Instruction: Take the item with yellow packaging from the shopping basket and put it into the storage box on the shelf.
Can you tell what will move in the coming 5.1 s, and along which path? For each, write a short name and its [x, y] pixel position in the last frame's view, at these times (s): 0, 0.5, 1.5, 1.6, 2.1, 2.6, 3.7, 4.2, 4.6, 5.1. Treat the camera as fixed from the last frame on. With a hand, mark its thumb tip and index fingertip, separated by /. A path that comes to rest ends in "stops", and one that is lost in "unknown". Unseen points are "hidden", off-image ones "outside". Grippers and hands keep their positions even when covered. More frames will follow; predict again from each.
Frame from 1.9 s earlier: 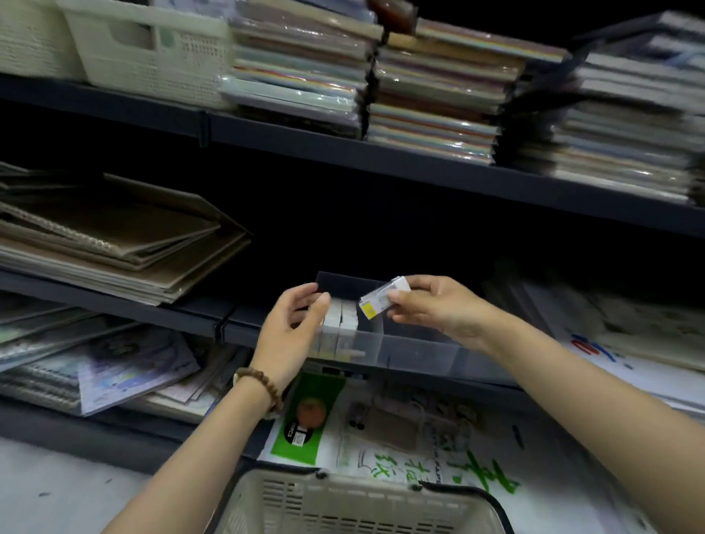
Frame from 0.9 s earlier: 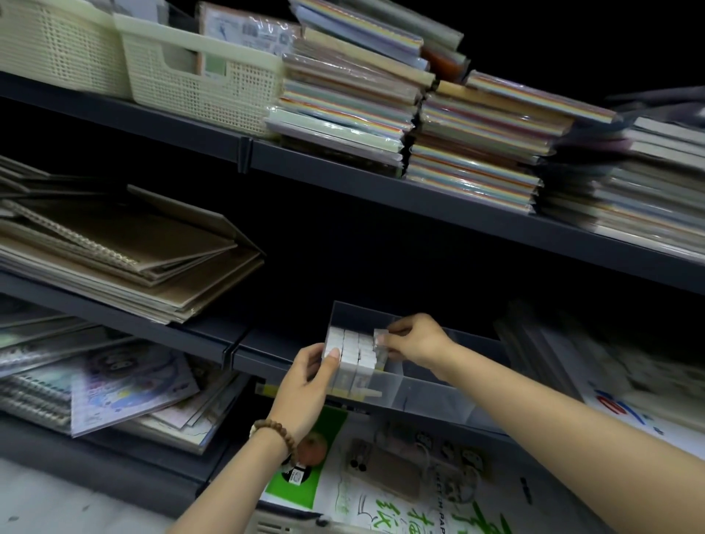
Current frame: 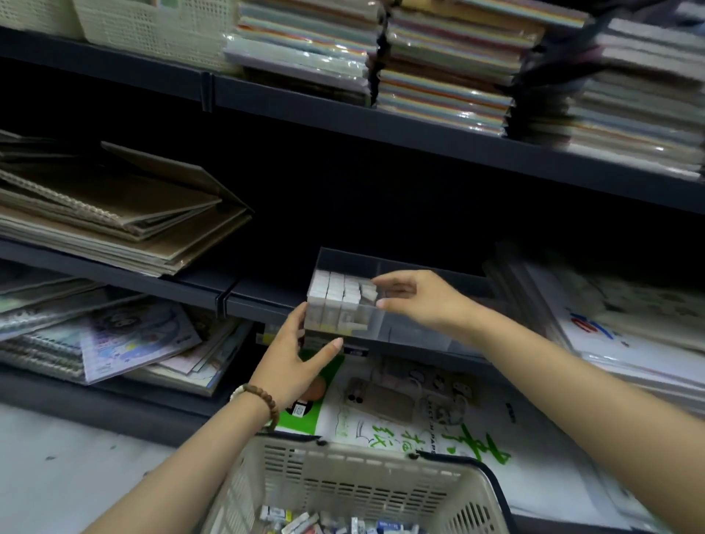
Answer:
white and yellow eraser: hidden hidden hidden hidden outside outside outside outside [349, 454] [384, 433]
white and yellow eraser: hidden hidden hidden hidden outside outside hidden outside [370, 458] [397, 451]
white and yellow eraser: hidden hidden hidden hidden hidden hidden outside outside [396, 462] [406, 448]
left hand: [342, 341]/[311, 296] outside/[315, 527] outside outside outside outside outside outside [372, 429]/[378, 447] [403, 473]/[398, 436]
right hand: [375, 302]/[370, 276] outside outside outside outside outside outside outside [413, 459]/[402, 443] [406, 449]/[398, 428]

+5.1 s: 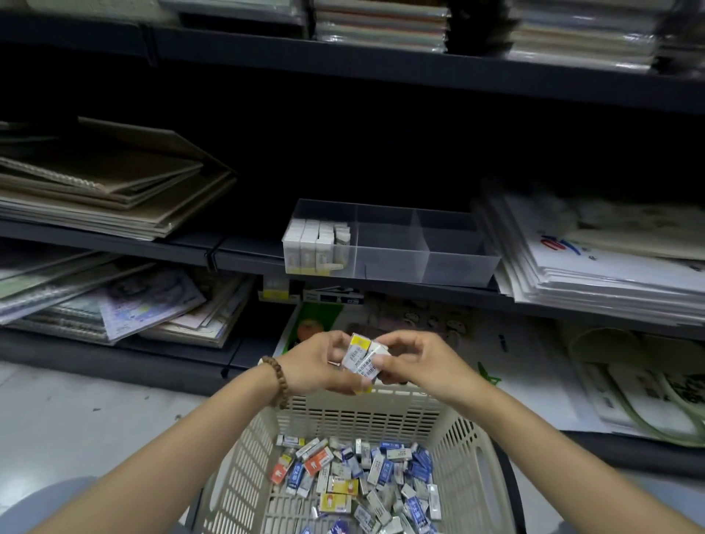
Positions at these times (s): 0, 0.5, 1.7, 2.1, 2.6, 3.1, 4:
white and yellow eraser: [356, 352] [332, 334] [361, 233] [352, 228] [345, 242] [340, 253] [340, 253]
white and yellow eraser: [367, 364] [384, 332] [360, 233] [349, 225] [342, 239] hidden hidden
white and yellow eraser: [373, 361] [385, 329] [360, 233] [349, 225] [342, 239] hidden hidden
left hand: [372, 381]/[370, 354] [332, 318]/[322, 325] [329, 240]/[324, 224] [324, 273]/[307, 225] [326, 273]/[309, 226] [328, 277]/[309, 227] [328, 498]/[314, 478]
right hand: [372, 361]/[367, 346] [399, 325]/[389, 316] [368, 223]/[361, 223] [350, 214]/[356, 220] [339, 232]/[342, 216] [330, 255]/[333, 221] [398, 504]/[405, 490]

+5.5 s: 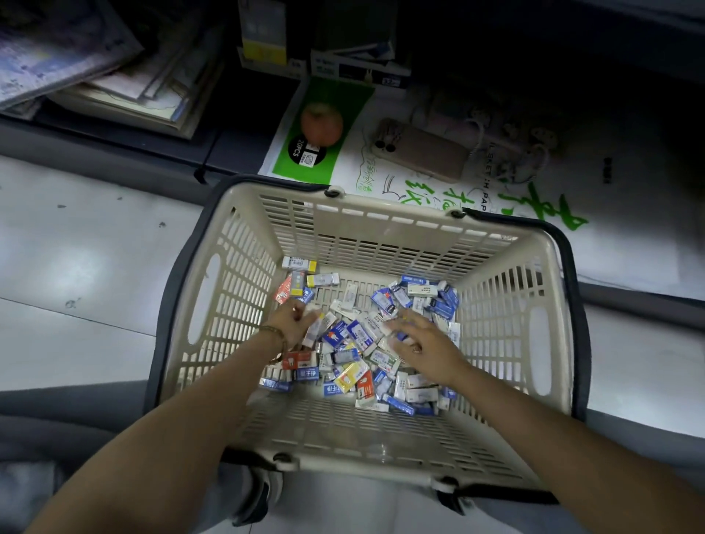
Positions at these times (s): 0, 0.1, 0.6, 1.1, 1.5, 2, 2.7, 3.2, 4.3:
white and yellow eraser bunch: [315, 327] [316, 322] [326, 306] [344, 278] [387, 228] [372, 290] [152, 261] [186, 228] [501, 82]
left hand: [317, 310]/[305, 317] [320, 302]/[309, 311] [331, 290]/[315, 290] [358, 275]/[350, 272] [374, 206]/[387, 224] [363, 283]/[348, 270] [125, 259]/[135, 260] [155, 228]/[174, 232] [456, 56]/[511, 45]
right hand: [389, 338]/[385, 318] [400, 322]/[406, 304] [392, 343]/[392, 324] [416, 283]/[420, 282] [421, 248]/[423, 234] [380, 293]/[374, 292] [286, 353]/[286, 325] [293, 357]/[293, 345] [589, 20]/[573, 15]

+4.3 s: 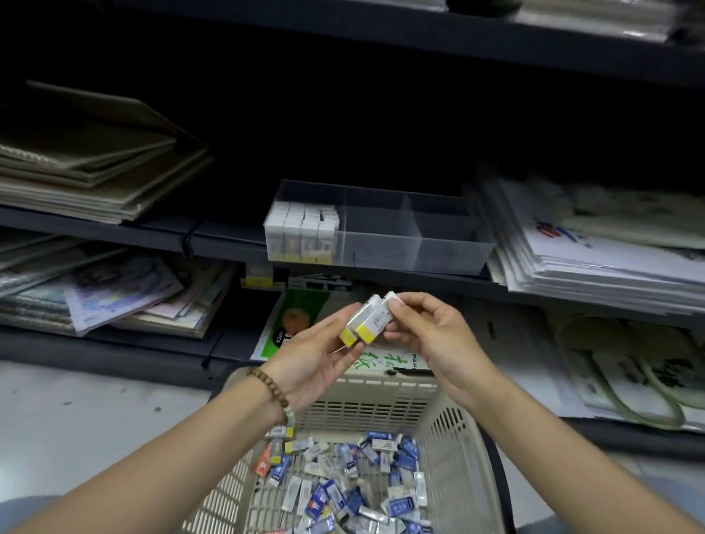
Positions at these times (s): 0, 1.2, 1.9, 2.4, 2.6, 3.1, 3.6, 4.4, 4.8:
white and yellow eraser bunch: [369, 319] [367, 178] [352, 226] stops
white and yellow eraser: hidden hidden hidden hidden hidden [274, 447] [273, 443] [285, 442] [246, 407]
left hand: [349, 314]/[368, 308] [274, 199]/[259, 176] [283, 223]/[268, 210] [289, 228]/[266, 207] [281, 260]/[261, 227] [215, 437]/[198, 419] [220, 435]/[218, 440] [221, 432]/[216, 432] [246, 412]/[241, 407]
right hand: [388, 303]/[384, 301] [371, 174]/[372, 166] [348, 220]/[366, 219] [347, 210]/[362, 218] [374, 192]/[372, 192] [314, 437]/[314, 438] [265, 453]/[278, 469] [281, 449]/[289, 459] [261, 415]/[247, 421]

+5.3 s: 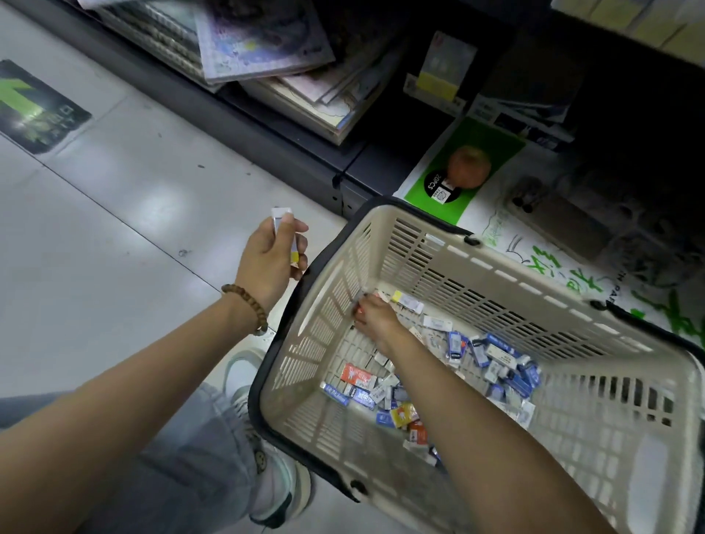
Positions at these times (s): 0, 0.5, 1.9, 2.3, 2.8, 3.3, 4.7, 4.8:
white and yellow eraser: [285, 235] [316, 216] [325, 237] [455, 210] outside outside outside outside
white and yellow eraser: [379, 297] [373, 276] [349, 236] [490, 215] outside outside outside outside
white and yellow eraser: [408, 302] hidden [384, 310] [560, 274] outside outside outside outside
left hand: [289, 214]/[308, 231] [321, 188]/[341, 203] [349, 219]/[355, 226] [522, 195]/[520, 196] outside outside outside outside
right hand: [359, 296]/[350, 296] [376, 280]/[369, 274] [381, 314]/[389, 311] [601, 273]/[589, 260] outside outside unknown

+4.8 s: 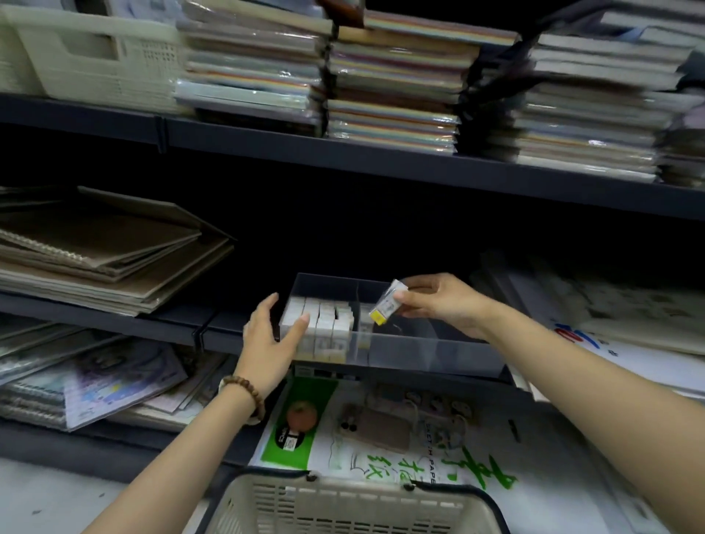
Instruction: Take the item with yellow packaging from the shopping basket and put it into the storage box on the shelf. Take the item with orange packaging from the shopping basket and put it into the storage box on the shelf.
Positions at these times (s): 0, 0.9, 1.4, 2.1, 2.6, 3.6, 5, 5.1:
white and yellow eraser: [388, 302] [369, 333] [363, 336] [357, 327] hidden hidden hidden hidden
white and yellow eraser: [388, 302] [369, 333] [363, 336] [357, 327] hidden hidden hidden hidden
white and yellow eraser: [388, 302] [369, 333] [363, 336] [357, 327] hidden hidden hidden hidden
left hand: [304, 314]/[278, 288] [302, 326]/[284, 305] [299, 331]/[278, 305] outside outside outside outside outside
right hand: [394, 297]/[393, 288] [361, 327]/[378, 316] [356, 330]/[370, 323] outside outside outside outside outside

